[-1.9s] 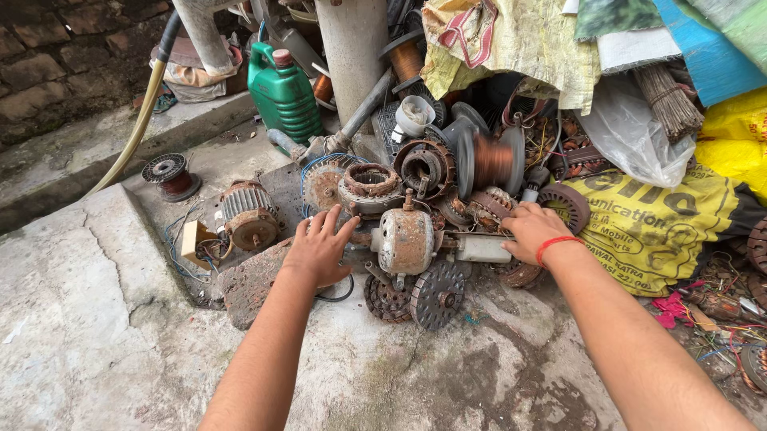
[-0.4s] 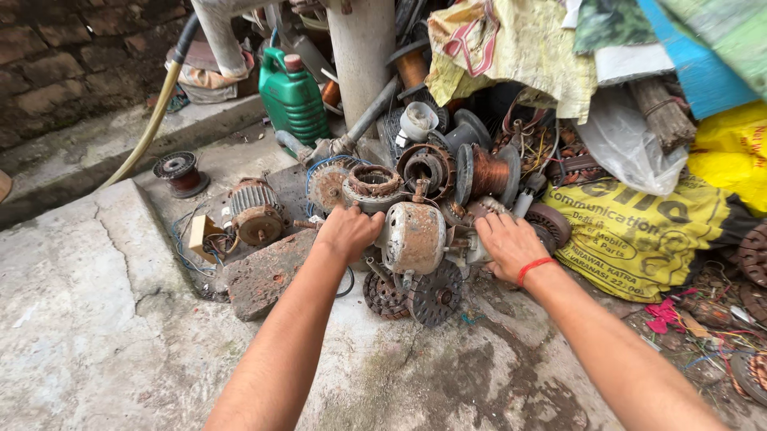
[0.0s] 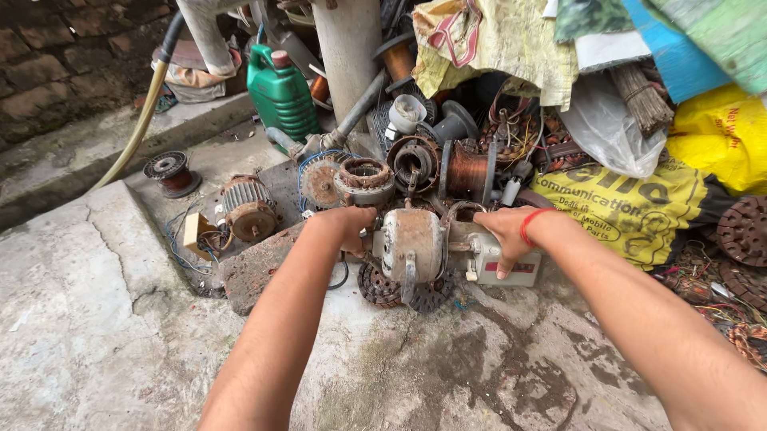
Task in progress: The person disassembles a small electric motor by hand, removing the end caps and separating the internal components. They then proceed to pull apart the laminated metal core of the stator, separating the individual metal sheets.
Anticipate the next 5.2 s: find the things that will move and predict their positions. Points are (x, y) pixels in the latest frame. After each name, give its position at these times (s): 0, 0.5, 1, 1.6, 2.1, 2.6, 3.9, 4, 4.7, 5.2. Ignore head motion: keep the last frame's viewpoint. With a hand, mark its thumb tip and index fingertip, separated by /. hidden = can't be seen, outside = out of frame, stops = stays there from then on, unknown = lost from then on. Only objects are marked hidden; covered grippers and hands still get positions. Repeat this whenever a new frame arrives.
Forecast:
rusty white motor with attached counter box: (416, 245) (403, 232) (411, 229) stops
left hand: (356, 258)/(369, 224) (355, 221)/(369, 193) (408, 233)/(405, 196) (412, 266)/(411, 205) (403, 267)/(410, 209) (402, 269)/(411, 209) (405, 266)/(407, 218) (406, 265)/(407, 218) (408, 264)/(410, 212) (407, 269)/(406, 206)
right hand: (505, 278)/(481, 227) (460, 242)/(450, 219) (508, 209)/(506, 192) (495, 230)/(516, 205) (447, 242)/(506, 211) (448, 245)/(499, 210) (452, 245)/(465, 215) (474, 207)/(498, 195) (458, 237)/(463, 251) (455, 254)/(465, 254)

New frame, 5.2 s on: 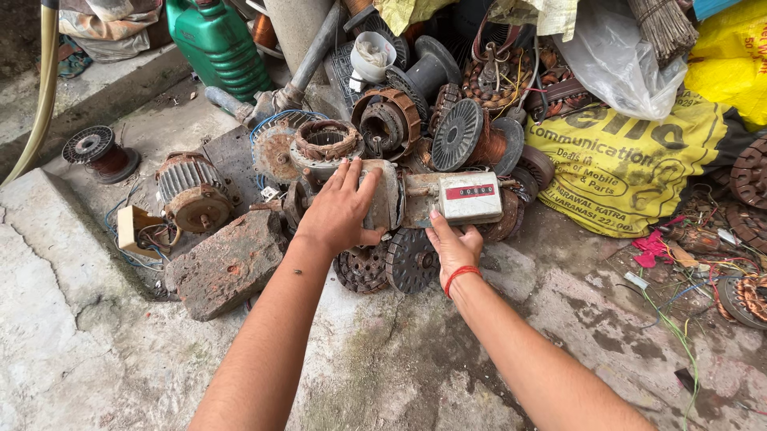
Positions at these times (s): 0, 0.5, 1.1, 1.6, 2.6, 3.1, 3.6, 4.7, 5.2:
right hand: (434, 214)/(444, 212) (436, 210)/(440, 212) (439, 197)/(439, 220) (439, 205)/(440, 218) (441, 214)/(441, 221) (439, 215)/(443, 220) (440, 201)/(440, 225) (437, 217)/(442, 226) (438, 199)/(442, 228)

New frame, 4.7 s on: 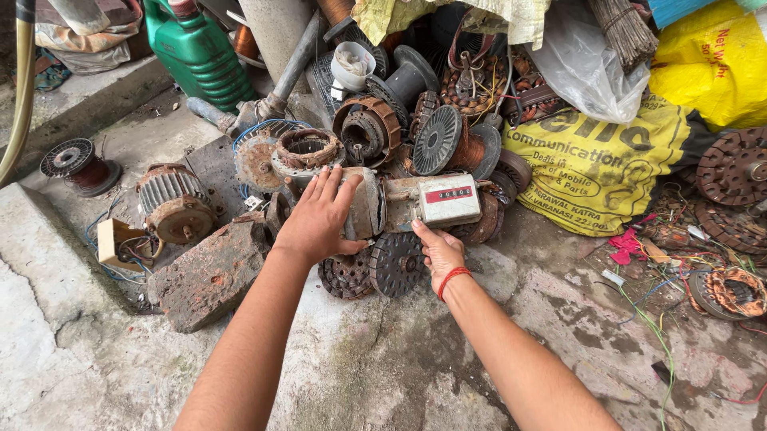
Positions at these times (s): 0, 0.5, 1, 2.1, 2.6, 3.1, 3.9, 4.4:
right hand: (415, 223)/(420, 232) (414, 206)/(419, 234) (416, 221)/(421, 235) (411, 210)/(417, 229) (411, 210)/(415, 231) (412, 221)/(415, 233) (411, 214)/(420, 226) (411, 204)/(417, 229)

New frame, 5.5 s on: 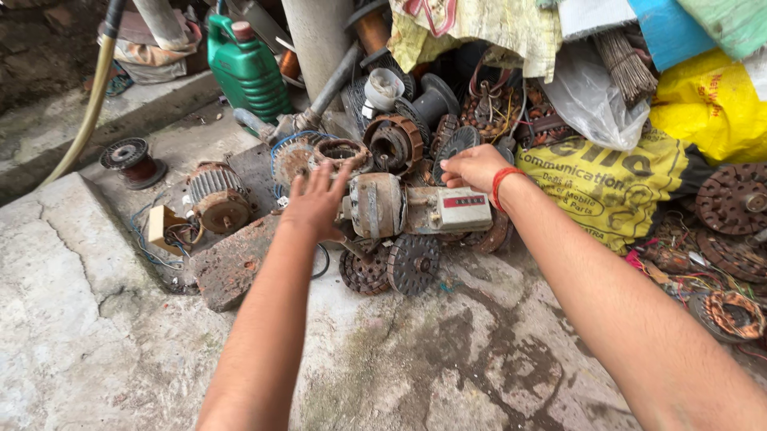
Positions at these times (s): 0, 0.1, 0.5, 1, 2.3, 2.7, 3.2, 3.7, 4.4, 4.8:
left hand: (339, 243)/(348, 161) (304, 225)/(315, 168) (267, 227)/(273, 209) (262, 227)/(274, 200) (304, 186)/(293, 184) (299, 169)/(294, 196) (297, 161)/(297, 170) (297, 162)/(293, 181) (322, 190)/(305, 163) (324, 185)/(306, 178)
right hand: (443, 165)/(445, 169) (444, 168)/(446, 170) (413, 172)/(413, 174) (397, 181)/(398, 173) (396, 220)/(382, 188) stops

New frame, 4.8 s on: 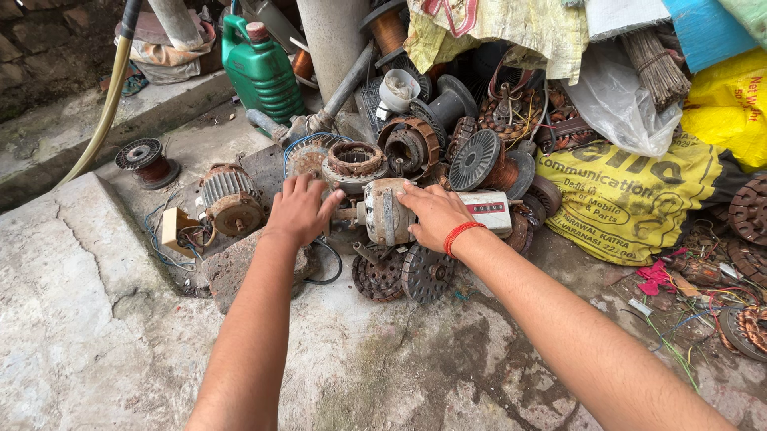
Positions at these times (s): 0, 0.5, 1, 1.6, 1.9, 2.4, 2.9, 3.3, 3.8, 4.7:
left hand: (340, 193)/(322, 185) (338, 201)/(322, 201) (279, 212)/(281, 200) (228, 233)/(221, 237) (244, 232)/(243, 240) (248, 230)/(249, 236) (249, 225)/(242, 236) (252, 226)/(243, 235) (256, 228)/(238, 235) (307, 226)/(310, 218)
right hand: (415, 231)/(400, 195) (416, 227)/(401, 193) (405, 216)/(400, 193) (409, 213)/(406, 198) (410, 217)/(413, 194) (413, 213)/(413, 196) (431, 196)/(415, 193) (428, 199)/(422, 199) (426, 201)/(421, 196) (422, 203)/(411, 192)

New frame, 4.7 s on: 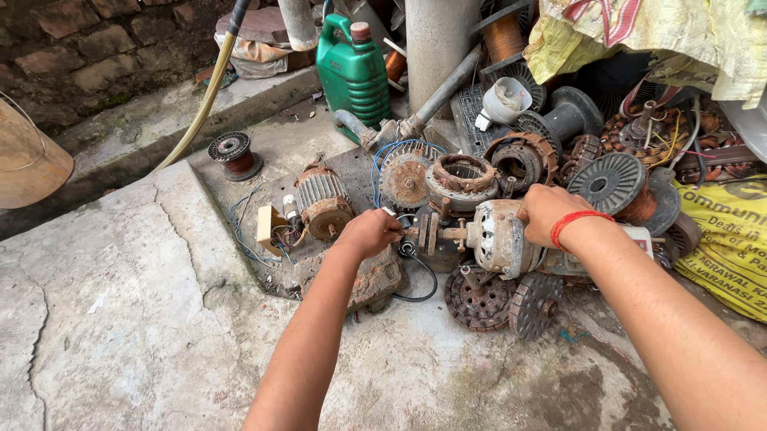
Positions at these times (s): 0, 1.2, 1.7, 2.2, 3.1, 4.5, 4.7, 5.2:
rusty white motor with attached counter box: (507, 238) (547, 240) (540, 245) (554, 278) outside outside outside hidden
left hand: (397, 238)/(399, 230) (424, 226)/(403, 221) (428, 233)/(404, 226) (422, 274)/(415, 274) (737, 313)/(732, 307) (663, 312)/(713, 272) (633, 303)/(684, 261) (525, 290)/(548, 243)
right hand: (535, 230)/(520, 217) (653, 251)/(630, 205) (563, 192)/(558, 219) (570, 200)/(573, 239) outside outside outside (633, 288)/(654, 296)

